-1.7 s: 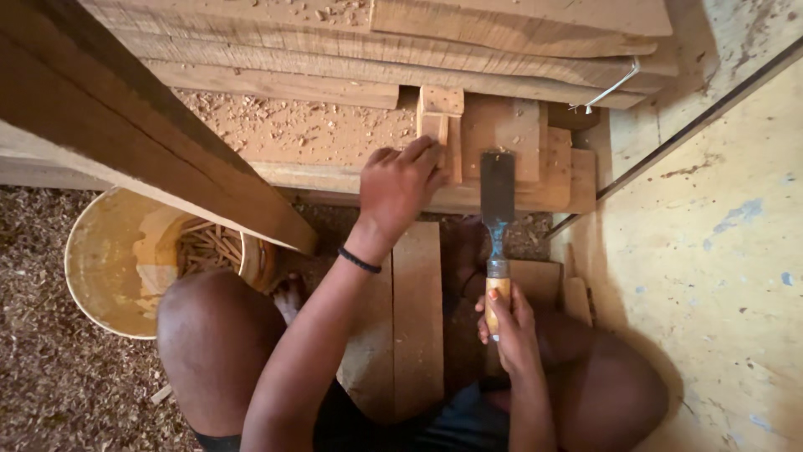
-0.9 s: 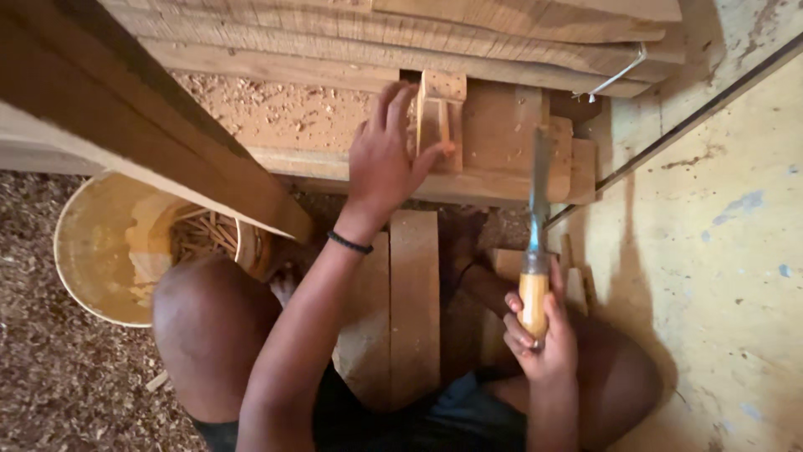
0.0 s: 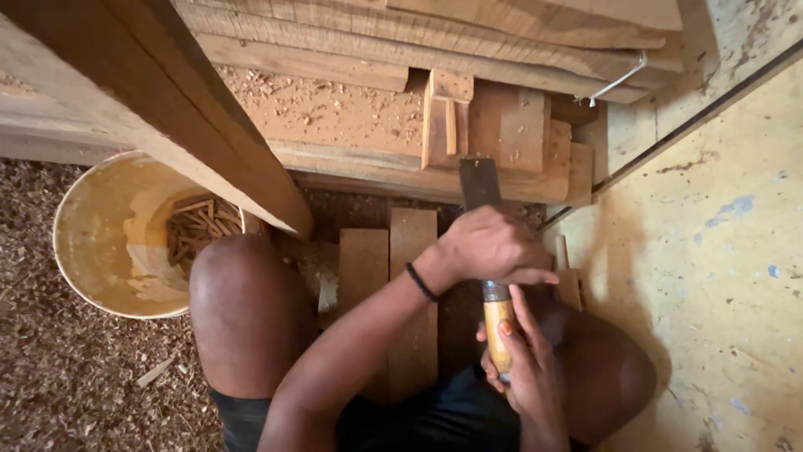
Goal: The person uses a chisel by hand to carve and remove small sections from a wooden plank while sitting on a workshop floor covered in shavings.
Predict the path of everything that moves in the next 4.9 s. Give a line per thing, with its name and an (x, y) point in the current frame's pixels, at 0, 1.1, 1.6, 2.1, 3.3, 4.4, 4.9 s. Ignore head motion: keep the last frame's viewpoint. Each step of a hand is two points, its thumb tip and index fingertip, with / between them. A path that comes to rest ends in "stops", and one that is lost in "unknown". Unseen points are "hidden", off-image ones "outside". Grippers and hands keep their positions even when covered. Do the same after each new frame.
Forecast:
wide chisel with wooden handle: (491, 261) (487, 261) (474, 260) (469, 250) (511, 227) (520, 258) (502, 261)
left hand: (554, 282)/(524, 262) (547, 268)/(523, 256) (538, 266)/(507, 250) (535, 261)/(505, 244) (478, 184)/(463, 163) (458, 167)/(438, 134) (522, 237)/(519, 175)
right hand: (506, 325)/(513, 285) (506, 323)/(510, 282) (488, 319)/(494, 280) (477, 310)/(488, 271) (517, 277)/(529, 244) (529, 314)/(539, 277) (511, 320)/(522, 279)

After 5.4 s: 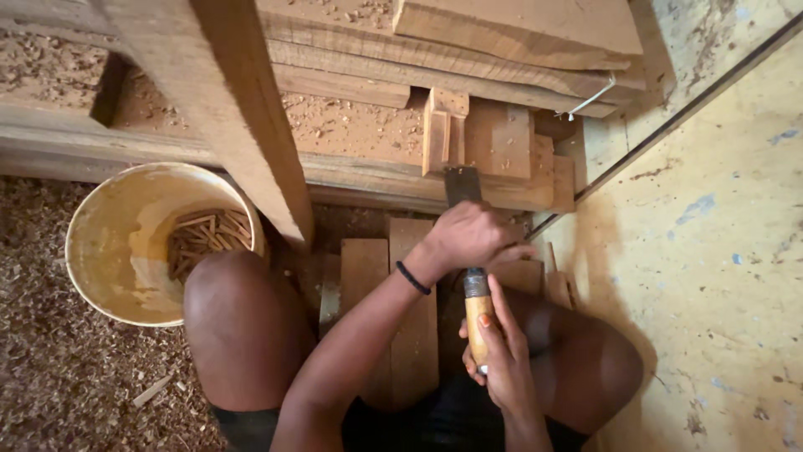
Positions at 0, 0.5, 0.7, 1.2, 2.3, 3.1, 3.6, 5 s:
wide chisel with wooden handle: (473, 261) (473, 261) (474, 262) (467, 262) (462, 210) (490, 267) (488, 256) (492, 257)
left hand: (534, 255)/(508, 242) (532, 247)/(503, 242) (530, 246)/(502, 242) (525, 245)/(498, 240) (518, 198)/(493, 189) (547, 266)/(517, 255) (543, 251)/(508, 248) (543, 246)/(511, 246)
right hand: (485, 318)/(492, 278) (485, 315)/(492, 276) (485, 316)/(493, 277) (477, 318)/(486, 278) (470, 264)/(479, 230) (506, 322)/(510, 283) (508, 311)/(508, 271) (509, 312)/(515, 272)

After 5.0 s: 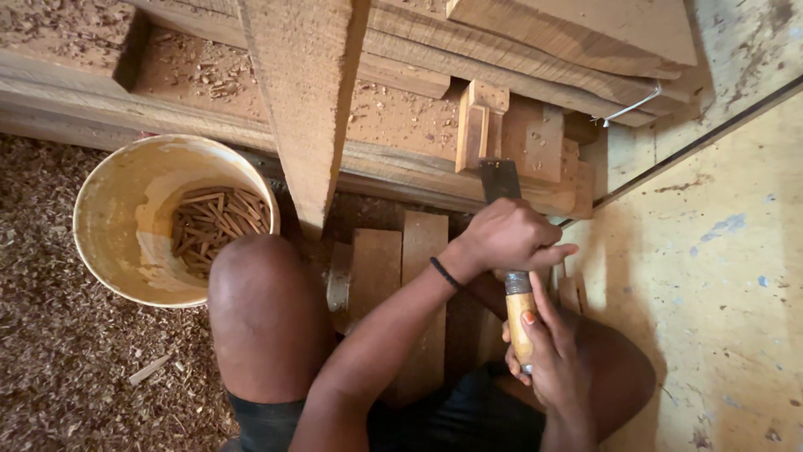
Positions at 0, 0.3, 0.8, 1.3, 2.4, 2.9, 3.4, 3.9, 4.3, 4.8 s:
wide chisel with wooden handle: (513, 259) (506, 260) (497, 257) (492, 244) (509, 250) (517, 266) (514, 262) (516, 265) (518, 261) (512, 259)
left hand: (571, 251)/(534, 249) (566, 248)/(533, 246) (556, 250)/(520, 246) (551, 238)/(523, 233) (574, 248)/(536, 241) (581, 263)/(544, 256) (577, 254)/(538, 247) (576, 257)/(541, 252) (578, 253)/(539, 248) (571, 241)/(538, 241)
right hand: (527, 315)/(532, 275) (515, 320)/(524, 279) (502, 315)/(513, 275) (494, 297)/(506, 263) (523, 304)/(525, 267) (533, 324)/(535, 283) (533, 318)/(534, 277) (534, 320)/(535, 281) (533, 320)/(536, 278) (529, 313)/(535, 272)

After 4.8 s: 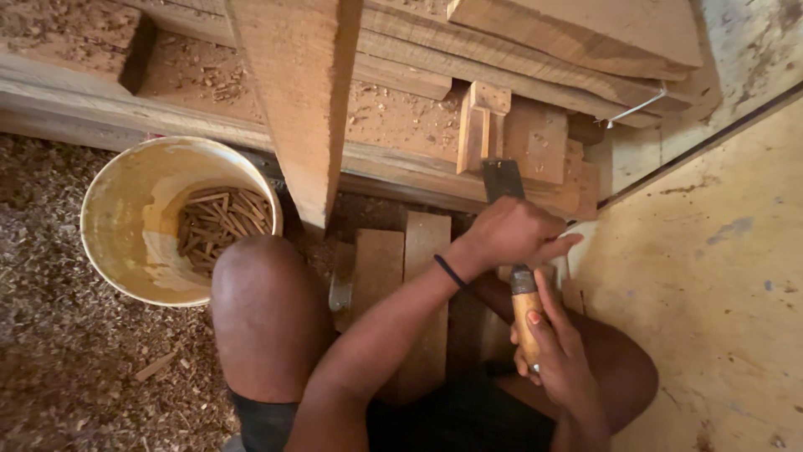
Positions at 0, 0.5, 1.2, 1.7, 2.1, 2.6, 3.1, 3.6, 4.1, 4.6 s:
wide chisel with wooden handle: (517, 260) (509, 257) (503, 258) (498, 251) (494, 236) (490, 212) (490, 207) (513, 219) (499, 223) (503, 241)
left hand: (576, 242)/(543, 242) (566, 242)/(538, 239) (559, 244)/(525, 238) (554, 239)/(525, 235) (551, 225)/(521, 218) (546, 202)/(540, 188) (547, 199)/(534, 186) (478, 171)/(463, 128) (482, 167)/(474, 134) (482, 168)/(474, 130)
right hand: (533, 314)/(540, 273) (520, 313)/(526, 269) (508, 315)/(516, 273) (500, 308)/(511, 266) (499, 288)/(509, 248) (492, 265)/(506, 227) (498, 252)/(503, 220) (515, 263)/(526, 232) (502, 266)/(512, 237) (506, 286)/(518, 256)

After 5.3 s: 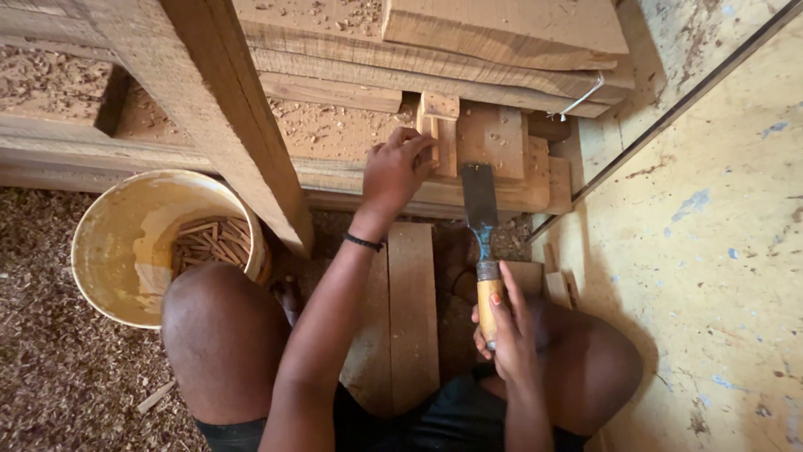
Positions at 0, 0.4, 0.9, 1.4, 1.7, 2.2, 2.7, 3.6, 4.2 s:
wide chisel with wooden handle: (486, 251) (492, 253) (476, 257) (470, 255) (466, 255) (461, 237) (455, 209) (481, 240) (488, 257)
left hand: (436, 165)/(433, 142) (506, 216)/(495, 157) (527, 254)/(499, 247) (518, 237)/(501, 232) (514, 236)/(499, 227) (509, 221)/(491, 215) (500, 193)/(493, 182) (534, 243)/(508, 233) (543, 249)/(515, 245)
right hand: (494, 296)/(502, 263) (506, 304)/(510, 268) (496, 307)/(495, 270) (488, 303)/(488, 264) (477, 302)/(484, 264) (468, 286)/(479, 246) (459, 257)/(474, 221) (495, 288)/(498, 253) (509, 308)/(510, 269)

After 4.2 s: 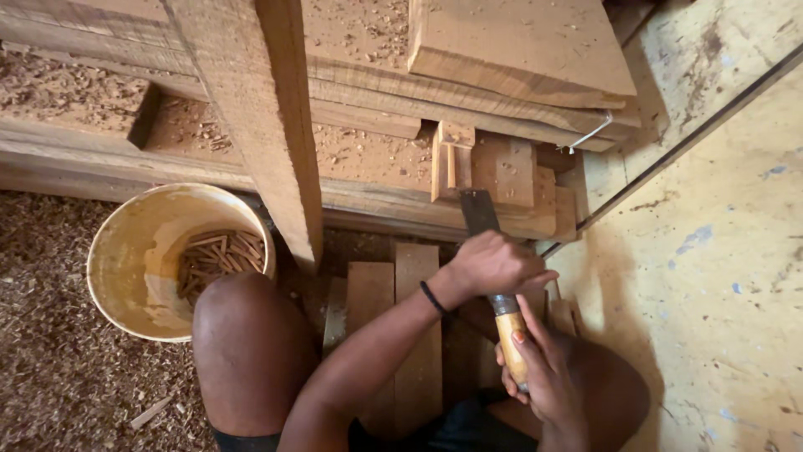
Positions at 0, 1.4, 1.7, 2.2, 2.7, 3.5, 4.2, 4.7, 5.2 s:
wide chisel with wooden handle: (497, 285) (481, 276) (478, 273) (466, 233) (469, 233) (491, 282) (479, 274) (474, 269) (470, 261)
left hand: (552, 279)/(524, 275) (534, 262)/(516, 259) (530, 261)/(503, 257) (510, 219)/(509, 212) (522, 228)/(498, 219) (547, 270)/(512, 268) (534, 255)/(503, 255) (529, 251)/(500, 249) (521, 246)/(498, 241)
right hand: (517, 337)/(517, 298) (493, 325)/(498, 288) (486, 322)/(494, 283) (471, 275)/(481, 242) (482, 276)/(485, 243) (508, 333)/(509, 296) (489, 326)/(495, 287) (482, 315)/(491, 277) (476, 307)/(487, 270)

